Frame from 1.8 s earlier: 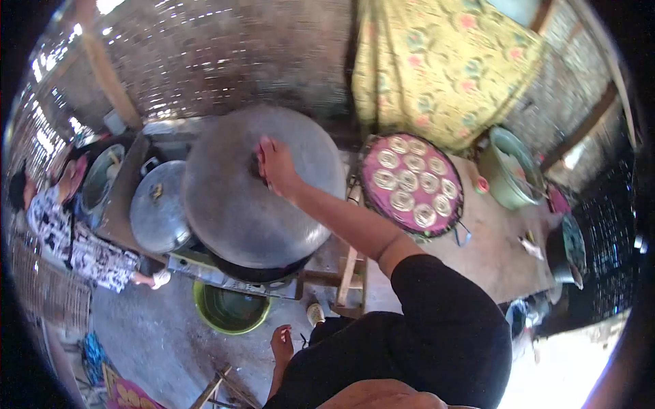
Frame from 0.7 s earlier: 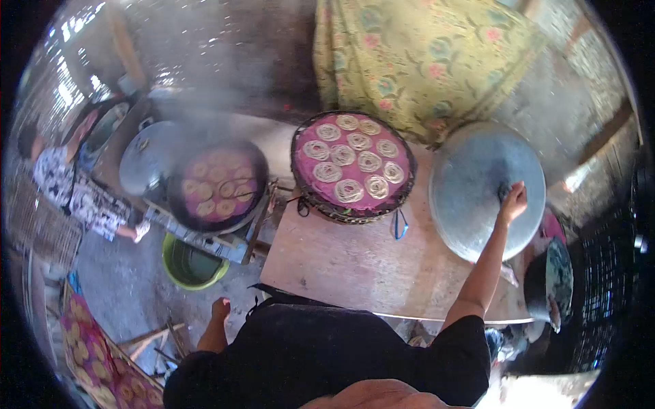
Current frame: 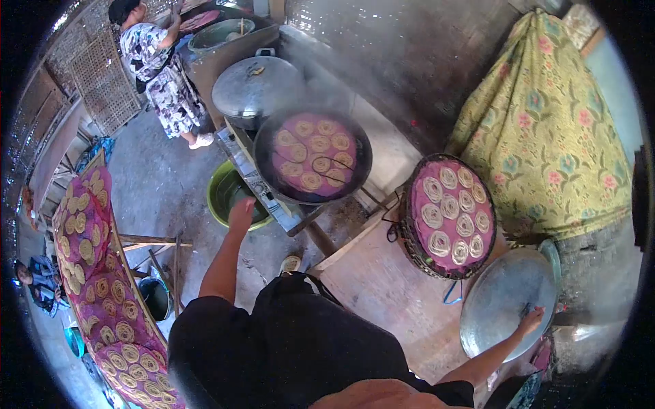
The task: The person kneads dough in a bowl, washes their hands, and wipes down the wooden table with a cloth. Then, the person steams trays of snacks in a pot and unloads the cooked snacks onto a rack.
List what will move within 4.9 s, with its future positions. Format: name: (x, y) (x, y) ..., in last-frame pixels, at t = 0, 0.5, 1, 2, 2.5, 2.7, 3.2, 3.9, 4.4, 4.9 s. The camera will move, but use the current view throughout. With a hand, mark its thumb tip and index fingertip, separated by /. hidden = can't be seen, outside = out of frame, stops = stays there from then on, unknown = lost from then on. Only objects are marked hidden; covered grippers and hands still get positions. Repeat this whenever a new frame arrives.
steamer rack with black cord handles: (314, 156) (312, 153) (307, 149) (302, 137) (346, 162) (426, 305) outside outside outside outside
pink mesh with eleven spiral snacks: (314, 154) (312, 152) (308, 147) (304, 136) (351, 153) (432, 296) outside outside outside outside
left hand: (251, 204)/(253, 203) (280, 153)/(282, 151) (275, 132)/(276, 130) (264, 72)/(273, 70) outside outside (563, 379)/(570, 363) (557, 403)/(560, 396) outside (565, 381)/(568, 372)
right hand: (542, 308)/(540, 307) (435, 156)/(435, 148) (307, 163)/(316, 164) (385, 104)/(382, 106) (597, 148)/(575, 132) unknown

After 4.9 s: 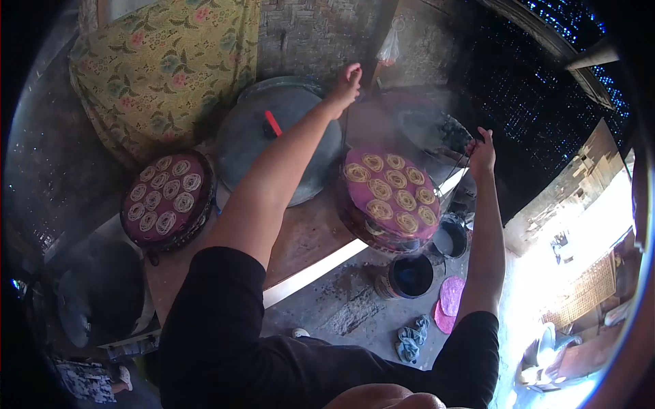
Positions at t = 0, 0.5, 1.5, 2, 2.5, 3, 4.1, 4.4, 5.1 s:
steamer rack with black cord handles: (389, 198) (381, 199) (295, 202) stops
steamer rack of pale snacks with blue handle: (167, 198) (167, 198) (167, 198) (166, 202) (133, 204) (96, 216) (93, 289) (91, 290) (99, 293)
pink mesh with eleven spiral snacks: (391, 190) (383, 192) (310, 195) stops
left hand: (360, 70)/(360, 68) (390, 150)/(393, 148) (131, 280)/(138, 278) (139, 247)/(146, 247) (58, 209)/(65, 203) (33, 192)/(43, 192) (53, 284)/(62, 287) (53, 284)/(62, 287) (74, 286)/(73, 280)
right hand: (491, 131)/(479, 128) (438, 131)/(429, 135) (222, 219)/(231, 217) (207, 162)/(210, 159) (181, 110)/(192, 111) (116, 106)/(128, 100) (88, 226)/(94, 233) (87, 235)/(94, 242) (86, 245)/(90, 245)

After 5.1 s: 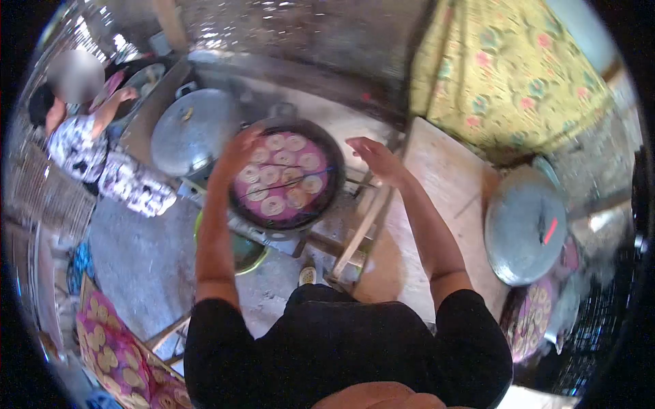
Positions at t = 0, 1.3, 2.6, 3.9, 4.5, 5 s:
large metal lid with red handle: (525, 226) (457, 146) (273, 172) (294, 180) stops
left hand: (256, 146)/(259, 137) (276, 309)/(275, 313) (227, 293)/(230, 296) (252, 265)/(252, 263) (431, 283)/(436, 262) (477, 279)/(480, 271)
right hand: (356, 146)/(350, 145) (517, 144)/(508, 139) (270, 133)/(275, 141) (467, 221)/(471, 225) (478, 291)/(480, 281) (487, 359)/(484, 357)

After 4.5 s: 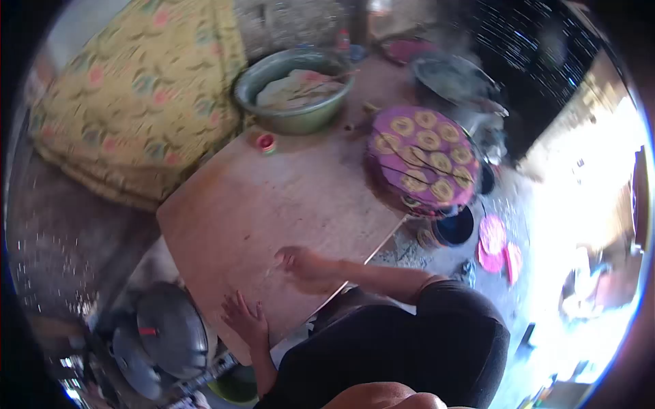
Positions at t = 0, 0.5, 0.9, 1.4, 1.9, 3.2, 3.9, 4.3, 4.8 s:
steamer rack with black cord handles: (422, 162) (422, 162) (422, 162) (431, 159) (435, 161) (314, 242) (305, 226) stops
pink mesh with eleven spiral snacks: (424, 155) (424, 155) (424, 155) (431, 155) (434, 155) (309, 236) (296, 226) stops
left hand: (259, 305)/(237, 294) (267, 267)/(258, 260) (372, 231)/(361, 221) (417, 180)/(418, 173) (403, 141)/(397, 134) (210, 309)/(206, 301) (394, 334)/(395, 337) (414, 346)/(419, 347) (433, 356)/(436, 355)
right hand: (285, 267)/(279, 257) (411, 267)/(409, 264) (478, 263)/(480, 263) (468, 170)/(468, 165) (501, 150)/(496, 143) (405, 53)/(374, 61) (353, 168)/(349, 169) (330, 164)/(333, 166) (322, 152)/(313, 158)

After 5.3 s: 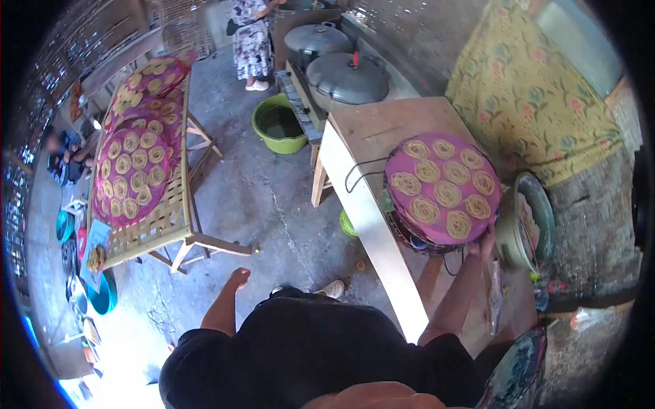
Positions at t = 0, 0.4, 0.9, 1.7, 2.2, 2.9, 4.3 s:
pink mesh with eleven spiral snacks: (443, 187) (373, 170) (133, 179) stops
dark round woven lattice tray: (442, 190) (368, 171) (217, 140) (495, 242) (539, 238) (531, 234) (531, 234)
small green cup: hidden hidden (481, 206) (481, 206) (481, 206) (491, 184) (473, 135)
small blue cup: hidden hidden (436, 144) (436, 144) (436, 144) (436, 144) (471, 138)
left hand: (249, 272)/(249, 278) (273, 201)/(297, 198) (126, 278)/(132, 263) (279, 215)/(287, 212) (355, 188)/(359, 187) (364, 173)/(363, 172) (439, 167)/(440, 150)
right hand: (493, 216)/(483, 205) (448, 178)/(429, 168) (235, 102)/(231, 106) (515, 312)/(513, 302) (543, 288)/(543, 281) (484, 184)/(497, 175) (466, 137)/(471, 130)

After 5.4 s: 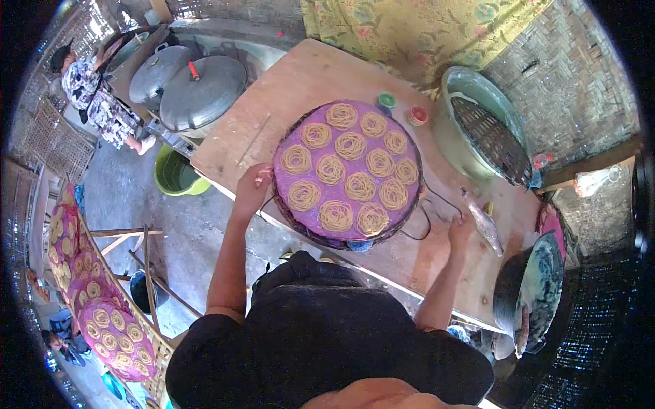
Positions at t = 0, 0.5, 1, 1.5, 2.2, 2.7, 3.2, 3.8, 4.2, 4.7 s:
left hand: (268, 175)/(267, 166) (261, 191)/(261, 188) (277, 189)/(275, 186) (272, 193)/(266, 190) (275, 190)/(275, 191) (272, 191)/(273, 190) (270, 192)/(269, 190) (270, 195)/(270, 194) (271, 191)/(271, 192) (274, 190)/(272, 188)
right hand: (451, 212)/(455, 210) (422, 157)/(428, 156) (417, 157)/(420, 159) (414, 153)/(418, 154) (406, 155)/(408, 158) (432, 170)/(434, 166) (438, 189)/(441, 182) (416, 162)/(416, 158) (409, 163)/(409, 161) (405, 148)/(408, 138)

